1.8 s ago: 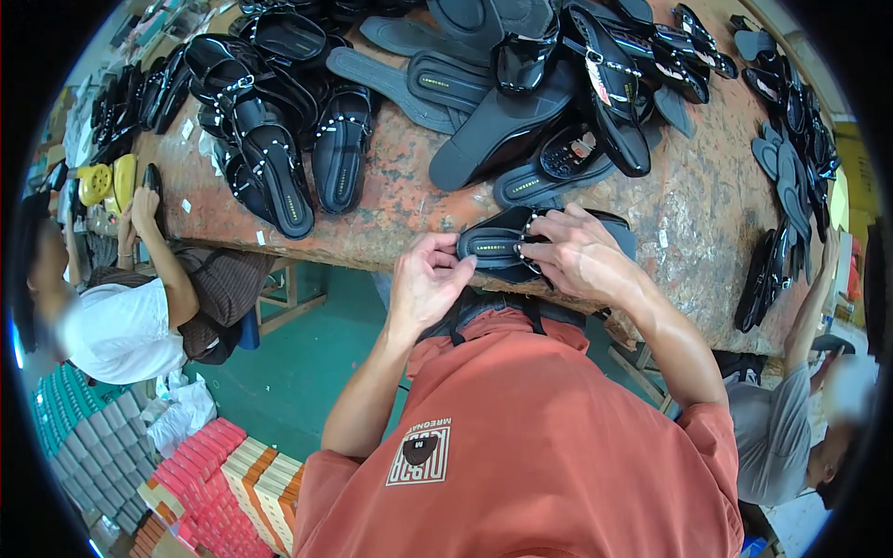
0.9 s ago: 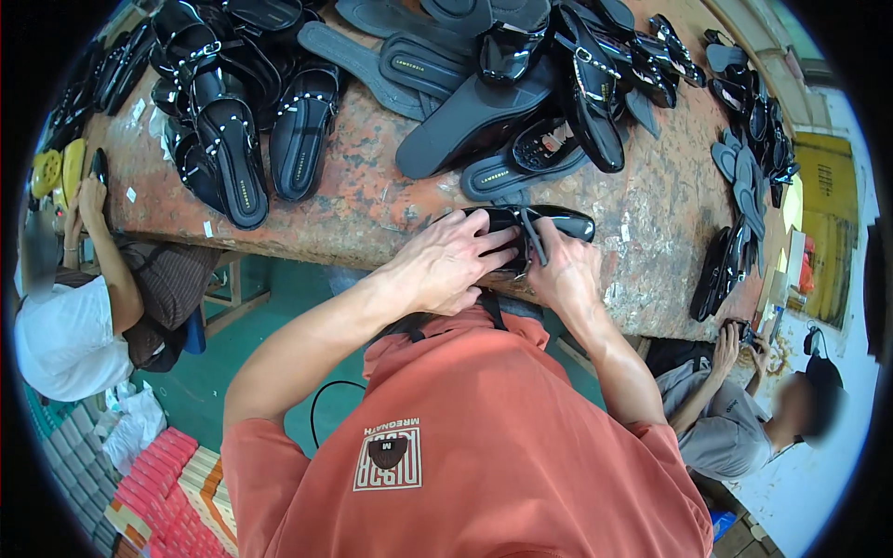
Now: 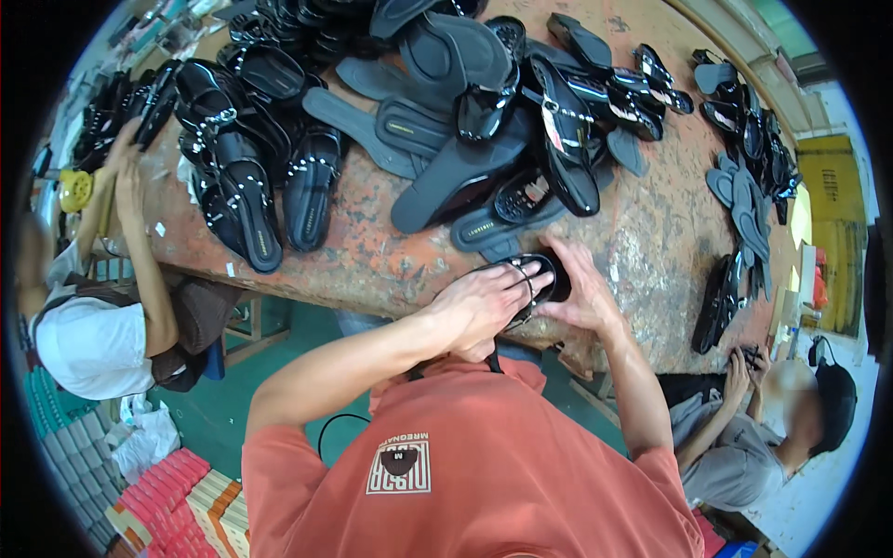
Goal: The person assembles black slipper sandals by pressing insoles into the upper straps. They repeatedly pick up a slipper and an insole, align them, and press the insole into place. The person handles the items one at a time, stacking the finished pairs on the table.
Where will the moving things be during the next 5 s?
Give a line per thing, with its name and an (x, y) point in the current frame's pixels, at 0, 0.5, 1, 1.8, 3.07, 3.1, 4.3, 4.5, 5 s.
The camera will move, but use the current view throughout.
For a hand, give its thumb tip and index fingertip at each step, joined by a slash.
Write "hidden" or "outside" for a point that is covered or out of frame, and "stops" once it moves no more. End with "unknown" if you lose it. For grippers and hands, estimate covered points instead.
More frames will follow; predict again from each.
black studded slipper: (523, 286) (495, 269) (545, 276) hidden hidden hidden hidden hidden hidden
black insole: (497, 271) (478, 263) hidden hidden hidden hidden hidden hidden hidden
black studded slipper: (625, 112) (625, 112) (625, 112) (565, 150) (503, 288) (499, 289) (502, 289) stops
black insole: (627, 151) (627, 151) (627, 151) (664, 227) (488, 291) (483, 292) (522, 293) (526, 289) (515, 284)
left hand: (500, 328)/(540, 283) (478, 303)/(474, 236) (505, 301)/(571, 271) (516, 118)/(539, 108) (401, 274)/(402, 261) (405, 282)/(406, 267) (446, 343)/(486, 307) (450, 339)/(491, 308) (458, 330)/(489, 302)
right hand: (538, 314)/(548, 234) (538, 320)/(538, 288) (552, 330)/(533, 293) (686, 236)/(707, 233) (514, 310)/(502, 294) (511, 310)/(498, 294) (526, 313)/(536, 293) (521, 305)/(535, 283) (519, 305)/(518, 289)

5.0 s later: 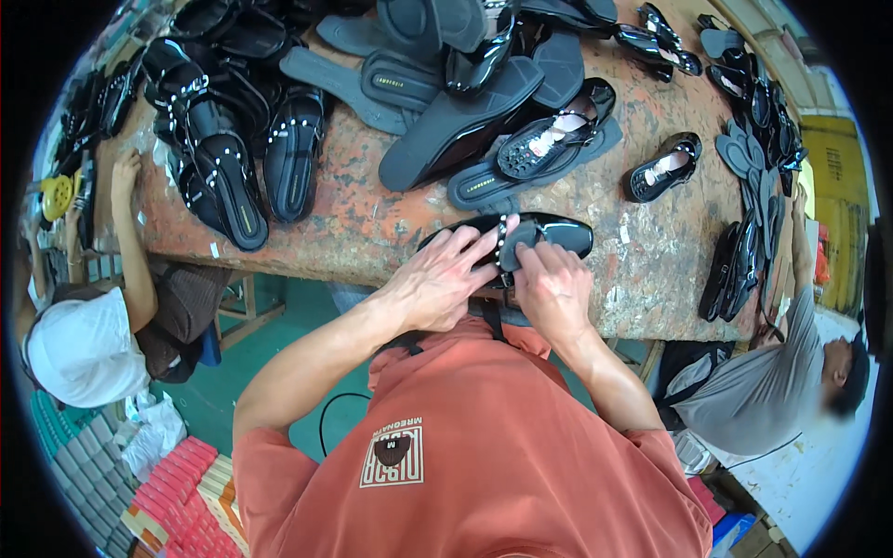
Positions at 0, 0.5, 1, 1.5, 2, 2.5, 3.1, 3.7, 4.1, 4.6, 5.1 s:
black studded slipper: (509, 247) (506, 248) (514, 246) (585, 228) (232, 23) outside stops
black studded slipper: (557, 128) (557, 128) (557, 128) (557, 128) (557, 128) (557, 128) (557, 128) (557, 128) (583, 172) (506, 249) (496, 252)
black insole: (509, 179) (509, 179) (509, 179) (509, 179) (509, 179) (518, 177) (613, 172) (712, 225) (622, 244) (588, 253) (548, 260)
black insole: hidden hidden hidden hidden hidden hidden (523, 151) (398, 33) (391, 82) stops
left hand: (459, 296)/(491, 266) (479, 298)/(535, 251) (492, 296)/(539, 251) (566, 261)/(632, 206) (191, 110)/(164, 119) (479, 232)/(479, 212) (550, 203)/(538, 149) (367, 5)/(360, 21) (538, 174)/(536, 159) (469, 223)/(474, 206) (414, 270)/(408, 246)
right hand: (523, 268)/(522, 250) (536, 279)/(549, 195) (537, 276)/(550, 195) (581, 274)/(574, 255) (525, 234)/(514, 195) (524, 194)/(511, 169) (551, 184)/(550, 172) (705, 237)/(709, 229) (591, 274)/(613, 257) (593, 278)/(594, 257) (571, 275)/(551, 259)

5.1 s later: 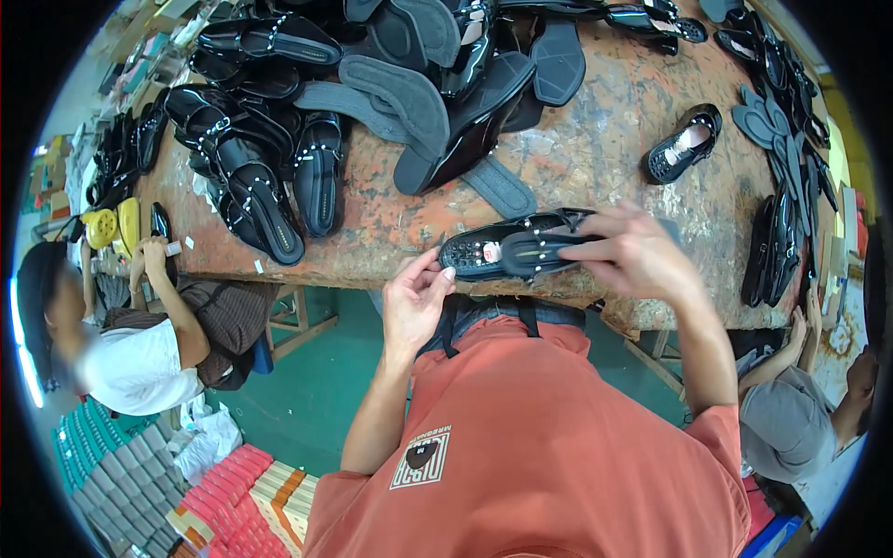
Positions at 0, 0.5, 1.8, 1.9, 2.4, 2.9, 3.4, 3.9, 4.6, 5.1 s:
black studded slipper: (516, 248) (521, 248) (541, 244) (539, 240) (536, 242) (543, 248) (550, 248) (586, 218) (188, 80) (200, 74)
black insole: (558, 251) (497, 253) (544, 244) (542, 237) (555, 235) hidden hidden hidden hidden hidden
black insole: (398, 102) (398, 102) (398, 102) (398, 102) (398, 102) (398, 102) (398, 102) (398, 102) (382, 93) (590, 221)
left hand: (446, 273)/(440, 251) (449, 275)/(442, 251) (485, 299)/(523, 268) (489, 298)/(526, 264) (498, 295)/(538, 257) (536, 299)/(571, 248) (540, 287)/(581, 244) (564, 251)/(606, 176) (216, 100)/(191, 114) (429, 159)/(432, 141)
right hand: (597, 267)/(575, 252) (531, 264)/(515, 252) (553, 266)/(553, 254) (552, 264)/(559, 256) (575, 273)/(576, 200) (575, 272)/(576, 193) (576, 275)/(578, 193) (596, 262)/(592, 235) (438, 138)/(405, 124) (604, 257)/(625, 237)

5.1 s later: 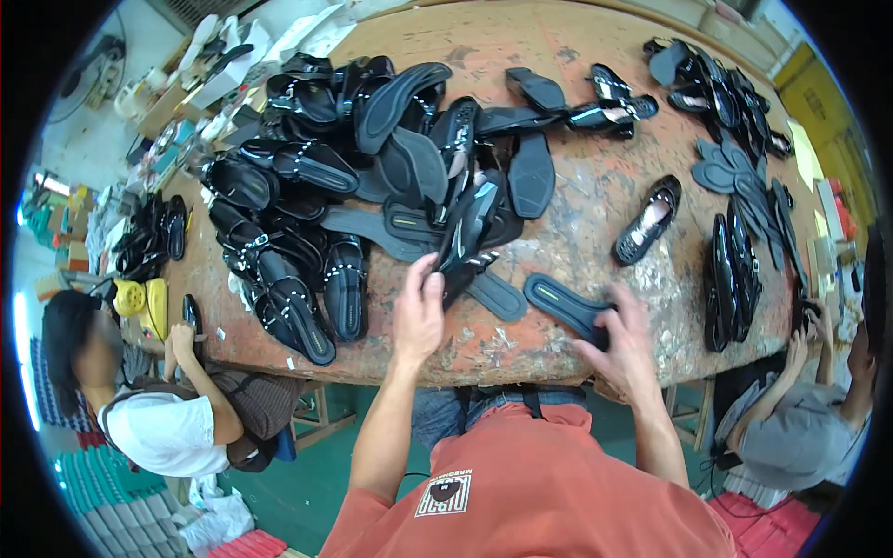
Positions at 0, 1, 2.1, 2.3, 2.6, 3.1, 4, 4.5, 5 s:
black insole: (575, 310) (513, 339) (559, 327) (527, 331) (542, 320) hidden hidden hidden hidden
black studded slipper: (467, 237) (526, 328) (533, 331) (554, 318) (552, 318) (540, 328) (594, 314) (283, 163) (280, 119)
left hand: (438, 274)/(439, 257) (470, 365)/(459, 340) (497, 391)/(529, 350) (498, 381)/(520, 360) (500, 377)/(525, 351) (523, 372)/(557, 332) (569, 337)/(610, 281) (296, 223)/(256, 218) (429, 274)/(426, 259)
right hand: (592, 338)/(607, 317) (535, 350)/(524, 342) (585, 330)/(593, 308) (546, 353)/(545, 334) (547, 344)/(547, 330) (569, 355)/(567, 280) (598, 359)/(577, 325) (515, 294)/(523, 248) (520, 288)/(520, 290)

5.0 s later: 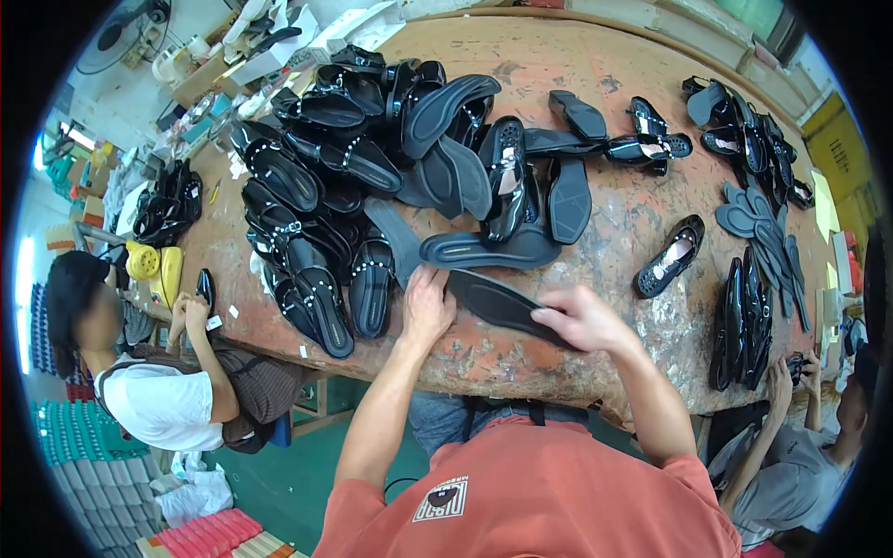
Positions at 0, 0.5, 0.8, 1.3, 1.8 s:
black insole: (509, 307) (609, 332) (628, 343) (657, 341) (632, 324)
black insole: (398, 240) (424, 231) (448, 243) stops
black studded slipper: (504, 179) (504, 179) (512, 188) (557, 329) (527, 378)
left hand: (454, 283)/(453, 268) (444, 272)/(446, 259) (498, 218)/(500, 194) (547, 327)/(528, 316) (515, 343)/(536, 332)
right hand: (543, 308)/(542, 310) (610, 353)/(610, 336) (629, 347)/(617, 328) (664, 336)/(659, 332) (628, 328)/(638, 316)

